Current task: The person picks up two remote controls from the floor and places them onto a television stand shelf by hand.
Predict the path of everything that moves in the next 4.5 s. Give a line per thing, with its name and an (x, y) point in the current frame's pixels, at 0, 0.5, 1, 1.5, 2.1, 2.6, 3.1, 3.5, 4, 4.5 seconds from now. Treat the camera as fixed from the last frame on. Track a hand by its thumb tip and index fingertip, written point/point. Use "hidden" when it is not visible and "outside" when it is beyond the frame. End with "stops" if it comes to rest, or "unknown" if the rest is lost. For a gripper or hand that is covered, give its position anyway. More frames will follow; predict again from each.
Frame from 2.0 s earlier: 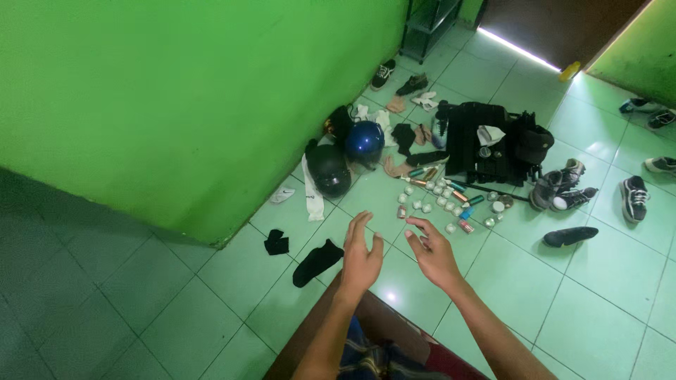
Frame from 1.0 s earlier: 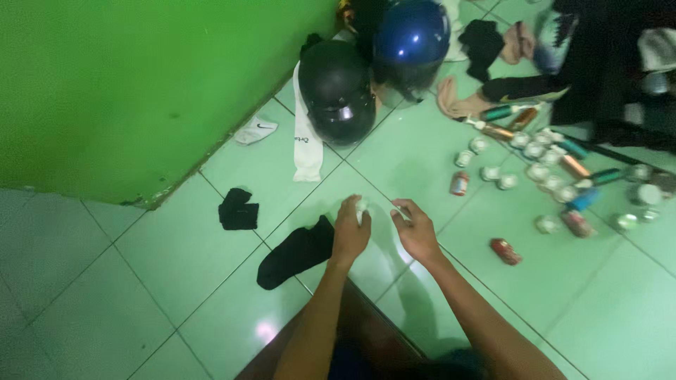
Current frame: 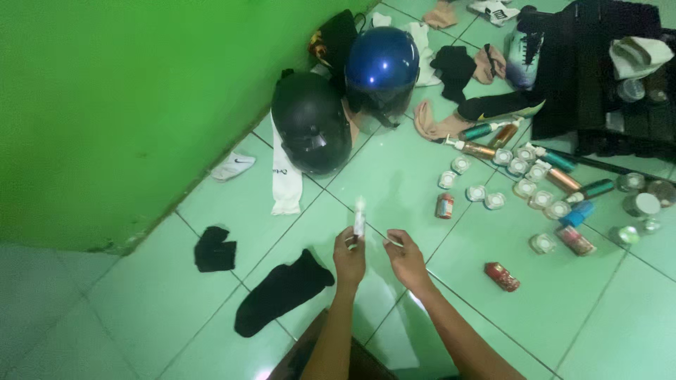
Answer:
small white spray bottle with red base: (359, 221) (483, 256) hidden hidden hidden hidden hidden hidden hidden hidden
left hand: (360, 238)/(353, 228) (511, 361)/(470, 294) unknown
right hand: (385, 243)/(388, 234) (528, 339)/(502, 285) unknown

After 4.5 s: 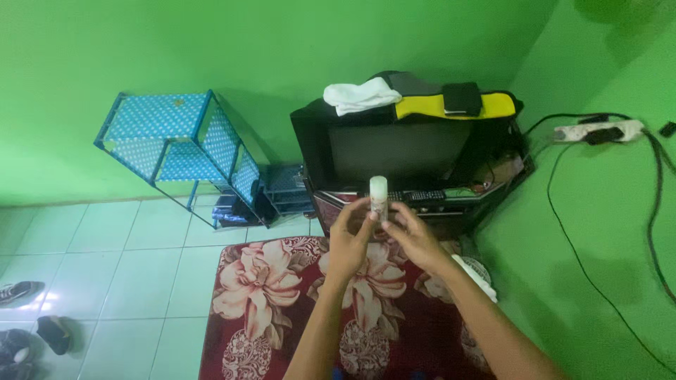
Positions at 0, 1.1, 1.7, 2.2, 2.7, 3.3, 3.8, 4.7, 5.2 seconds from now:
small white spray bottle with red base: (379, 202) (371, 233) (366, 223) (362, 220) (362, 215) (360, 210) (360, 210) hidden hidden
left hand: (374, 214)/(371, 198) (369, 239)/(368, 231) (366, 237)/(363, 227) (364, 238)/(360, 228) (364, 240)/(359, 228) (362, 240)/(359, 229) (361, 240)/(359, 229) (346, 221)/(346, 213) (258, 221)/(257, 212)
right hand: (386, 222)/(389, 204) (373, 243)/(374, 234) (368, 233)/(369, 224) (364, 228)/(364, 222) (363, 221)/(365, 213) (362, 218)/(364, 210) (361, 219)/(365, 210) (363, 230)/(359, 229) (303, 206)/(297, 204)

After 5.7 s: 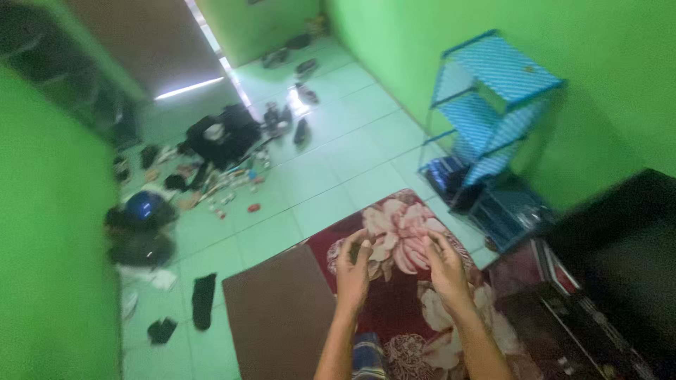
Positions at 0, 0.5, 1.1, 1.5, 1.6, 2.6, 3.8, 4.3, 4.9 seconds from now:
left hand: (369, 243)/(370, 233) (277, 242)/(280, 231) (210, 224)/(213, 217) (195, 188)/(196, 185) (197, 182)/(198, 179) (183, 122)/(188, 124) (173, 130)/(173, 130) (152, 157)/(153, 162) (181, 125)/(184, 125)
right hand: (427, 243)/(421, 235) (338, 231)/(335, 224) (276, 196)/(275, 194) (258, 143)/(256, 145) (254, 136)/(252, 140) (231, 92)/(231, 95) (207, 91)/(206, 94) (189, 134)/(188, 137) (231, 96)/(231, 97)

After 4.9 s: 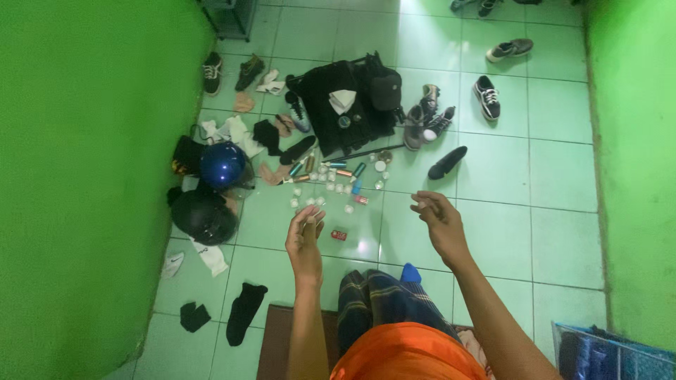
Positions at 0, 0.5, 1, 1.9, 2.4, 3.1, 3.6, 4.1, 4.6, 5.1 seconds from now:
pink roll-on bottle with clear cap: (361, 199) (361, 199) (361, 199) (361, 199) (349, 174) (396, 180) (447, 175) (521, 233) outside outside
left hand: (310, 219)/(313, 208) (309, 213)/(309, 204) (329, 223)/(325, 217) (343, 182)/(343, 182) (345, 180)/(343, 177) (393, 176)/(385, 166) (453, 183)/(441, 164) (532, 249)/(528, 219) outside outside
right hand: (421, 207)/(417, 195) (428, 166)/(423, 158) (423, 155)/(417, 152) (359, 176)/(359, 170) (351, 176)/(353, 170) (404, 187)/(400, 172) (460, 194)/(456, 169) (526, 257)/(532, 231) outside outside

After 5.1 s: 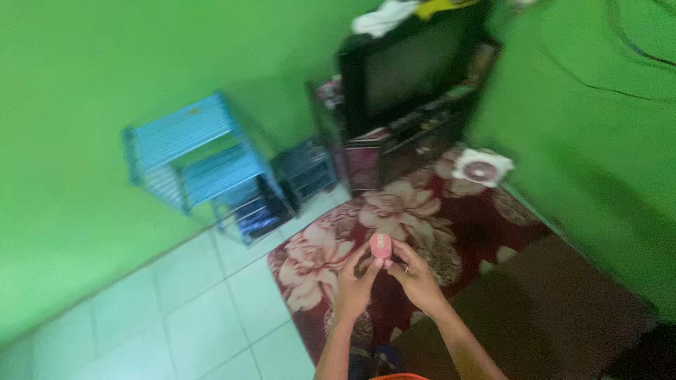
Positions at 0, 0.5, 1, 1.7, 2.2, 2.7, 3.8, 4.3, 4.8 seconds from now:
pink roll-on bottle with clear cap: (381, 248) (450, 194) (448, 135) (444, 154) (408, 211) (412, 240) (479, 143) (433, 164) (420, 163)
left hand: (381, 261)/(373, 241) (446, 206)/(440, 190) (444, 151)/(436, 140) (447, 166)/(426, 161) (415, 221)/(391, 222) (424, 248)/(397, 250) (484, 146)/(471, 142) (435, 171)/(428, 169) (422, 172)/(417, 166)
right hand: (385, 263)/(384, 240) (447, 210)/(449, 195) (447, 151)/(444, 138) (445, 167)/(429, 158) (411, 218)/(390, 210) (414, 242)/(392, 240) (483, 155)/(474, 147) (438, 172)/(433, 163) (425, 169)/(420, 162)

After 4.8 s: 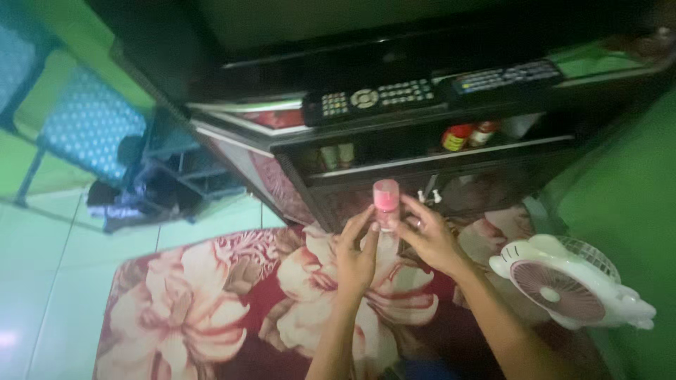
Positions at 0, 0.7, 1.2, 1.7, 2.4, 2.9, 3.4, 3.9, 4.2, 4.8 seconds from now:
pink roll-on bottle with clear cap: (387, 203) (378, 174) (369, 156) (367, 153) hidden hidden hidden hidden hidden hidden
left hand: (378, 228)/(375, 209) (372, 207)/(368, 182) (373, 201)/(361, 174) (369, 198)/(360, 174) (346, 217)/(332, 179) unknown
right hand: (394, 223)/(396, 198) (374, 197)/(387, 165) (365, 170)/(383, 141) (365, 170)/(382, 144) (397, 232)/(397, 184) unknown

